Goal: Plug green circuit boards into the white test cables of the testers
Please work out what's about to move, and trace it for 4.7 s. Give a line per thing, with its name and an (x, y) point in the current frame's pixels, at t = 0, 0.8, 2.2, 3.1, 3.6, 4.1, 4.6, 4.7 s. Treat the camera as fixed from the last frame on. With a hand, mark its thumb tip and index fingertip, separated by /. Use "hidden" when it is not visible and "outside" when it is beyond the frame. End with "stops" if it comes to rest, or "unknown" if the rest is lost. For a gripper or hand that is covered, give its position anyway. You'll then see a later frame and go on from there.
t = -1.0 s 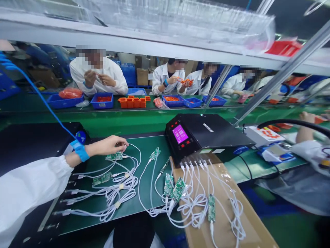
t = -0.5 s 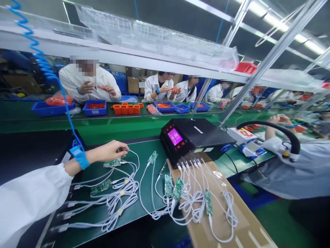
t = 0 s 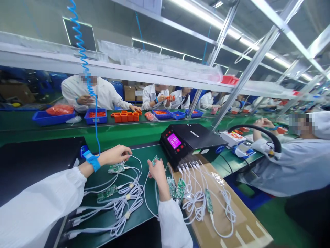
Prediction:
green circuit board: (155, 160) (154, 159) (154, 153) (142, 136) (159, 156) hidden hidden hidden
green circuit board: (166, 171) (166, 171) (166, 171) (166, 171) (169, 166) (168, 167) (165, 161) (164, 160)
white test cable: (144, 193) (144, 193) (152, 192) (168, 199) (179, 207) stops
white test cable: (160, 189) (160, 189) (160, 189) (160, 187) (159, 186) (158, 186) (161, 187) (163, 179)
left hand: (132, 156)/(131, 158) (129, 155)/(130, 157) (159, 144)/(161, 159) (142, 122)/(154, 134) (170, 145)/(170, 152) (171, 161)/(167, 165) (172, 155)/(170, 163) (164, 149)/(165, 157)

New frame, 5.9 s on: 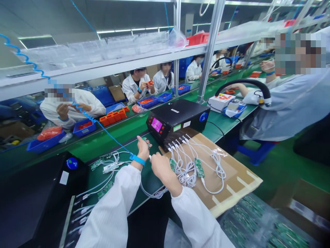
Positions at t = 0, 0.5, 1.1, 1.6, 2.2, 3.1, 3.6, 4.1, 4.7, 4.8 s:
green circuit board: hidden hidden (164, 170) (160, 169) (163, 158) (160, 154) (158, 152) (156, 152) hidden hidden
stack of green circuit boards: (146, 143) (149, 145) (157, 152) (156, 151) (161, 156) (162, 154) (158, 153) (156, 153) (158, 150) (163, 153)
white test cable: (151, 158) hidden hidden hidden (149, 168) stops
left hand: (136, 136)/(145, 138) (147, 133)/(152, 137) (164, 149)/(161, 152) (162, 149)/(160, 150) (167, 149)/(168, 158) (168, 146)/(169, 157) (153, 138)/(160, 147) (146, 141)/(154, 147) (165, 143)/(164, 147) (172, 149)/(169, 152)
right hand: (154, 160)/(152, 162) (155, 169)/(154, 164) (163, 158)/(161, 161) (160, 161)/(159, 164) (167, 151)/(165, 155) (170, 152)/(169, 157) (157, 162)/(159, 163) (157, 163)/(157, 164) (171, 158)/(170, 158) (173, 158)/(172, 162)

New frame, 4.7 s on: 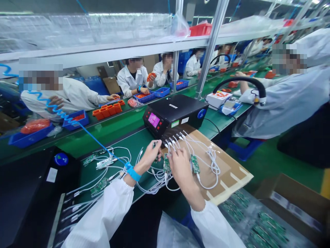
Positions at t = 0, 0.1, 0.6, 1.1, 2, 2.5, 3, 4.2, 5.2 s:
green circuit board: (167, 163) (168, 164) (171, 154) (162, 148) hidden hidden hidden hidden hidden
green circuit board: (195, 164) (195, 164) (195, 164) (195, 164) (195, 164) (197, 157) (200, 153) hidden hidden
stack of green circuit boards: (155, 146) (160, 149) (168, 152) (162, 149) (158, 150) (166, 151) (194, 154) (186, 147) (193, 154)
white test cable: (214, 166) (214, 166) (214, 166) (214, 166) (214, 166) (214, 166) (211, 177) (206, 161) (213, 158)
left hand: (163, 139)/(162, 143) (170, 145)/(167, 148) (175, 144)/(174, 153) (158, 135)/(163, 142) (153, 134)/(157, 137) (164, 136)/(165, 140) (205, 149)/(200, 154) (187, 133)/(187, 139) (192, 137)/(197, 142)
right hand: (169, 154)/(167, 155) (171, 154)/(169, 158) (175, 150)/(174, 159) (164, 162)/(165, 167) (164, 200)/(165, 161) (191, 156)/(190, 157) (204, 149)/(203, 158) (190, 173)/(192, 183) (208, 169)/(206, 165)

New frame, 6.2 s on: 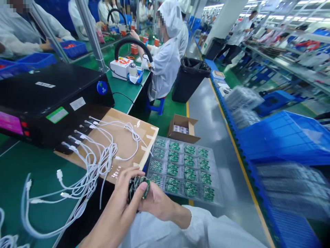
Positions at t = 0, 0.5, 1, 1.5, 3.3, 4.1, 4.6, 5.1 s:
stack of green circuit boards: (139, 188) (163, 174) (162, 145) (160, 144) (164, 145) (163, 156) (159, 158) hidden
left hand: (142, 181)/(143, 174) (141, 194)/(140, 174) (136, 192)/(139, 182) (132, 197)/(136, 190) (134, 197)/(138, 194) stops
right hand: (133, 210)/(131, 190) (161, 180)/(156, 181) (162, 139)/(163, 139) (162, 137)/(162, 138) (166, 141)/(168, 141) (162, 152)/(162, 155) (160, 155)/(162, 155) (156, 163)/(157, 163)

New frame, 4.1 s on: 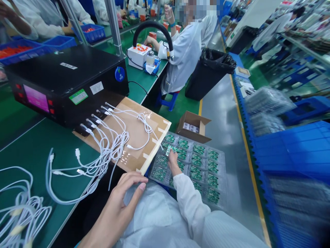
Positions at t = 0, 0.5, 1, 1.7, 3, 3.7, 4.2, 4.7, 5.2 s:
left hand: (145, 184)/(148, 182) (143, 185)/(147, 184) (143, 185)/(147, 184) (124, 174)/(131, 170) unknown
right hand: (170, 147)/(169, 150) (167, 150)/(169, 150) (163, 157)/(164, 157) (161, 165)/(161, 164) outside outside outside outside (169, 205)/(166, 198)

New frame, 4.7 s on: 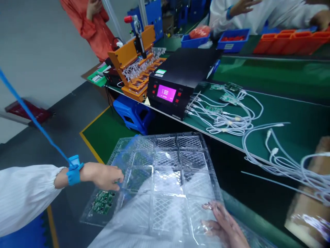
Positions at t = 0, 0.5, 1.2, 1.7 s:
clear plastic compartment tray: (155, 186) (185, 193) (194, 188) (196, 185)
left hand: (118, 188)/(120, 187) (142, 179)/(148, 174) (163, 165)/(157, 165) (167, 163)/(165, 163)
right hand: (214, 205)/(207, 202) outside/(240, 244) outside/(244, 243) outside/(243, 244)

